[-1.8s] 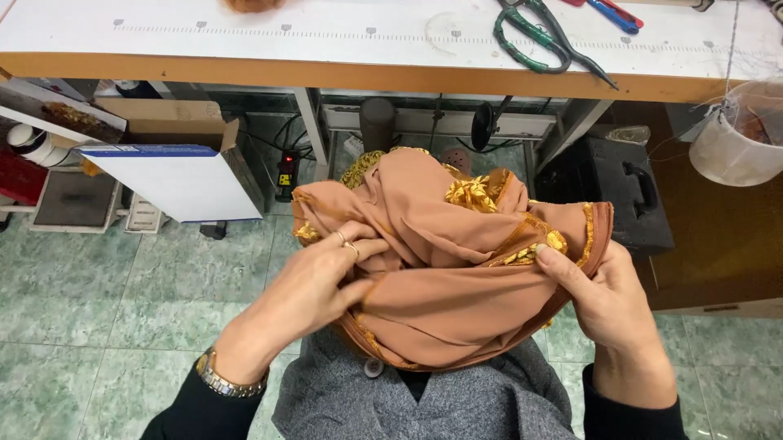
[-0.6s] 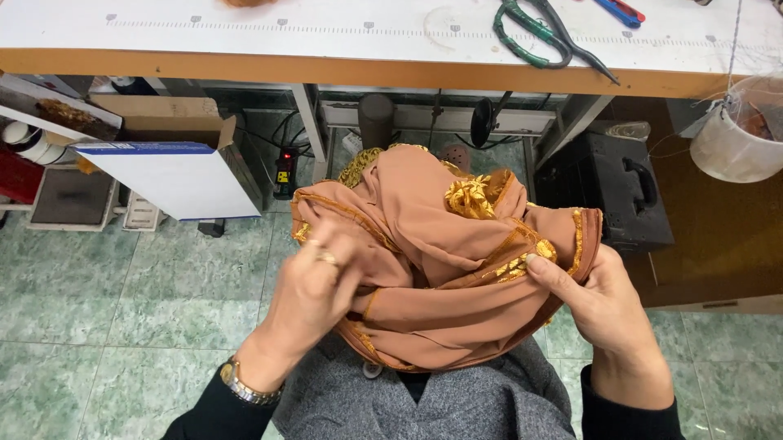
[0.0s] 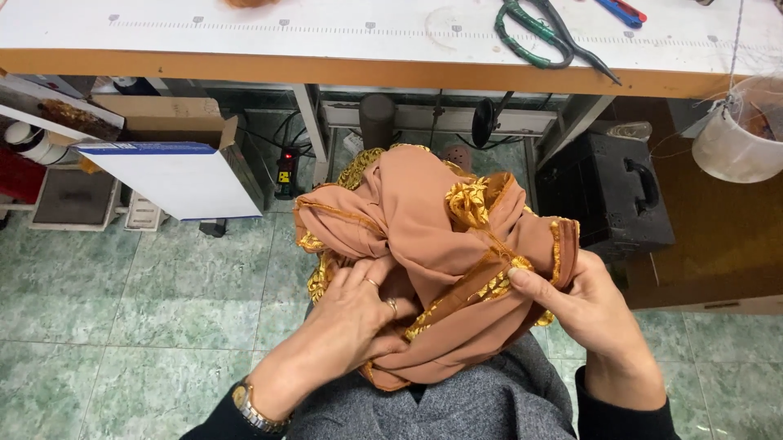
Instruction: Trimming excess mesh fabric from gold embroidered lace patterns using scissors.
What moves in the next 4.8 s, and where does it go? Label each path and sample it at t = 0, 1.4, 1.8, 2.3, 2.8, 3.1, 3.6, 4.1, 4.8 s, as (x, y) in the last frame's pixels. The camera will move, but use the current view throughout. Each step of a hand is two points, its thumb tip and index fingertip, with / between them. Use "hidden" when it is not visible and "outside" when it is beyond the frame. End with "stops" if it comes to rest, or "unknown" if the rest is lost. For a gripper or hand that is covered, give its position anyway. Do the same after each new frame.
left hand: (404, 349)/(417, 310) (337, 293)/(329, 284) (319, 255)/(319, 265) (360, 258)/(361, 234) (336, 217)/(352, 219) (335, 231)/(349, 222) (363, 290)/(365, 261) (352, 269)/(352, 265) (331, 246)/(343, 244)
right hand: (514, 273)/(514, 281) (556, 235)/(543, 210) (565, 234)/(550, 212) (556, 235)/(543, 212) (552, 240)/(535, 213) (539, 262)/(535, 227) (520, 261)/(521, 219) (525, 256)/(524, 222) (520, 258)/(519, 240)

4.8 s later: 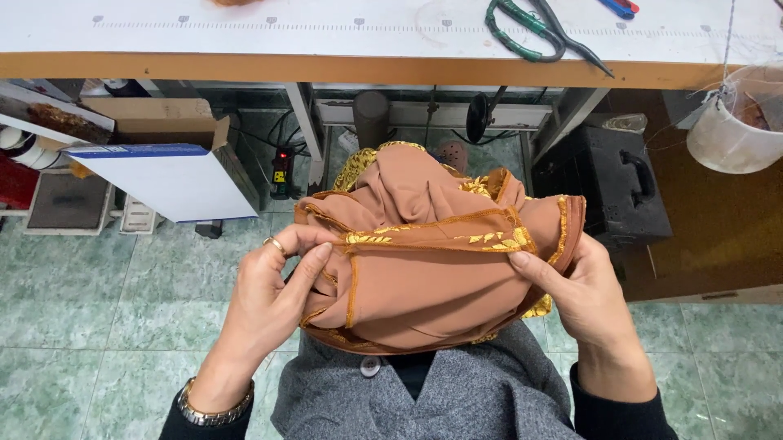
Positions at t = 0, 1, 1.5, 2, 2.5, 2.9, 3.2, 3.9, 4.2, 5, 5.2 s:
brown garment with gold embroidered lace: (431, 254) (462, 246) (289, 217) (334, 266) (374, 246) (424, 269) (450, 263) (463, 248) (438, 262) stops
large green-handled scissors: (511, 9) (511, 9) (511, 9) (511, 9) (511, 9) (511, 9) outside outside (637, 92) (631, 279) (625, 280)
left hand: (323, 247)/(336, 245) (335, 267)/(337, 263) unknown
right hand: (515, 255)/(514, 236) (718, 197)/(661, 170) (289, 76)/outside (485, 219)/(469, 169) (515, 238)/(509, 236) (544, 150)/(522, 155) (554, 36)/(563, 11) (576, 36)/outside (608, 179)/(602, 136) (604, 310)/(632, 312) (600, 313)/(626, 312)

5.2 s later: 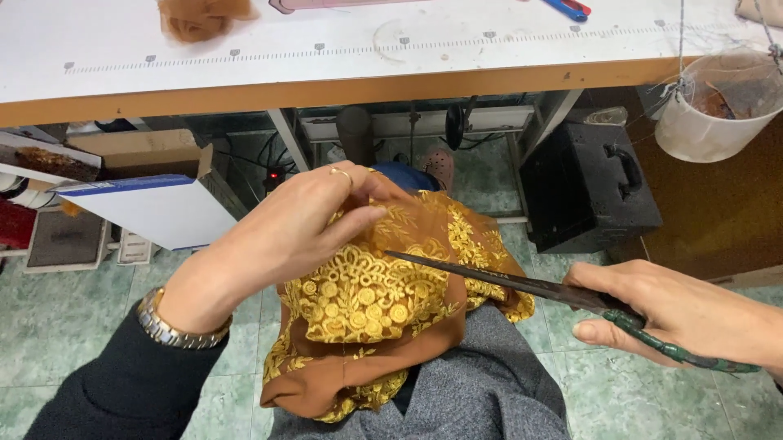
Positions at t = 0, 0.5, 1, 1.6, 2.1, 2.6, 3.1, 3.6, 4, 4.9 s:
left hand: (385, 220)/(393, 211) (383, 235)/(403, 217) (373, 224)/(388, 240) (367, 238)/(402, 245) (370, 245)/(407, 229) (375, 258)/(412, 220) (368, 257)/(420, 219) (371, 257)/(421, 218) (377, 256)/(418, 214) (377, 260)/(414, 209)
right hand: (564, 327)/(592, 323) (567, 328)/(593, 321) (567, 334)/(591, 324) (569, 338)/(595, 328) (573, 341)/(601, 332) (607, 338)/(607, 329) (610, 345)/(629, 338) (618, 352)/(613, 326) (614, 356)/(601, 316) (611, 352)/(611, 336)

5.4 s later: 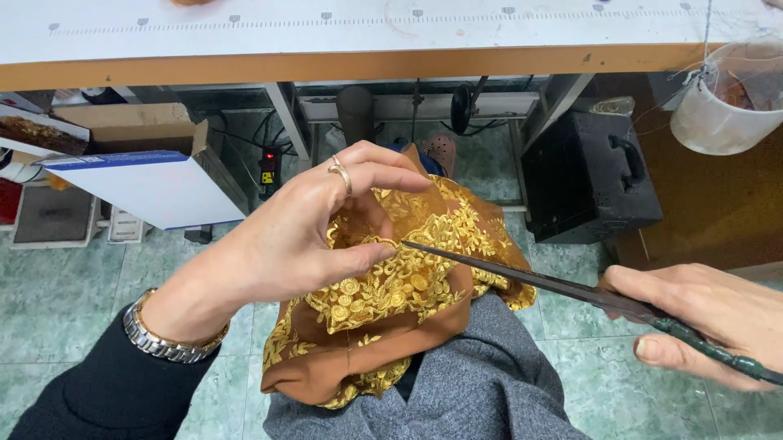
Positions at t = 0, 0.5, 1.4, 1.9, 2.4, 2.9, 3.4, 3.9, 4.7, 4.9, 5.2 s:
large green-handled scissors: (599, 298) (594, 296) (589, 304) (589, 304) (582, 307) (574, 310) (573, 310) (572, 311) (576, 313) stops
left hand: (384, 245)/(425, 190) (391, 248)/(430, 192) (398, 262)/(444, 202) (398, 265)/(444, 205) (407, 269)/(445, 199) (384, 247)/(407, 229) (393, 259)/(411, 214) (391, 257)/(410, 209) (393, 265)/(420, 222) (393, 267)/(419, 221) (393, 260)/(420, 221)
right hand: (628, 345)/(629, 329) (617, 342)/(616, 327) (615, 343)/(635, 340) (616, 346)/(637, 333) (615, 350)/(626, 337) (596, 347)/(606, 339) (585, 344)/(604, 340) (584, 346)/(603, 339) (593, 349)/(615, 349) (591, 352)/(614, 350) (583, 344)/(607, 351)

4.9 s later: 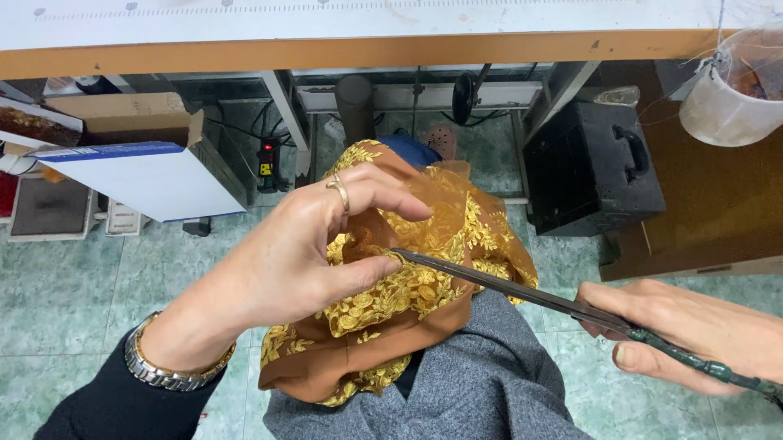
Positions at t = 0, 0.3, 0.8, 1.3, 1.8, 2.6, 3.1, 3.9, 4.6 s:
left hand: (394, 265)/(421, 216) (394, 258)/(423, 216) (377, 250)/(410, 203) (371, 239)/(400, 218) (374, 218)/(381, 182) (368, 245)/(358, 236) (372, 230)/(387, 218) (398, 243)/(395, 218) (403, 247)/(398, 216)
right hand: (597, 350)/(620, 347) (588, 341)/(613, 349) (593, 351)/(601, 341) (595, 343)/(614, 338) (596, 334)/(603, 328) (590, 335)/(604, 331) (607, 338)/(616, 333) (606, 341)/(620, 333) (598, 343)/(629, 331)

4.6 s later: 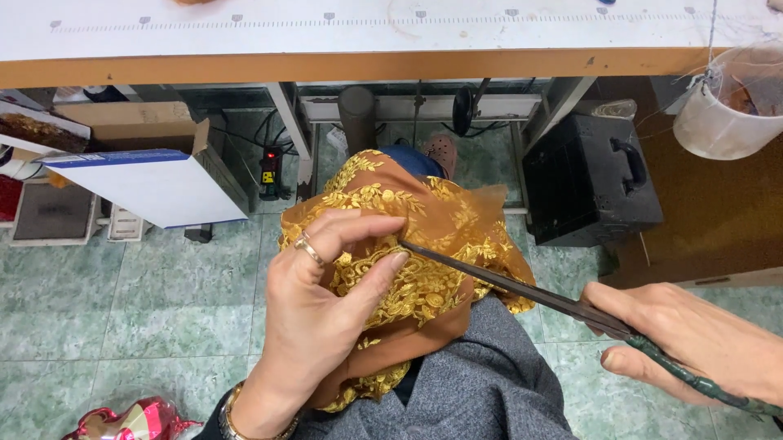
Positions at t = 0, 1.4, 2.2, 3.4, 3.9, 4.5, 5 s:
large green-handled scissors: (587, 315) (586, 318) (575, 321) (570, 303) (569, 312) (570, 308) (528, 173)
left hand: (402, 255)/(397, 225) (405, 259)/(402, 226) (357, 232)/(359, 232) (359, 232)/(384, 221) (371, 228)/(386, 208) (351, 240)/(393, 200) (430, 307)/(470, 243)
right hand: (592, 352)/(623, 341) (584, 348)/(616, 349) (577, 356)/(606, 348) (569, 338)/(596, 332) (573, 347)/(599, 339) (575, 344)/(598, 338) (509, 263)/(503, 208)

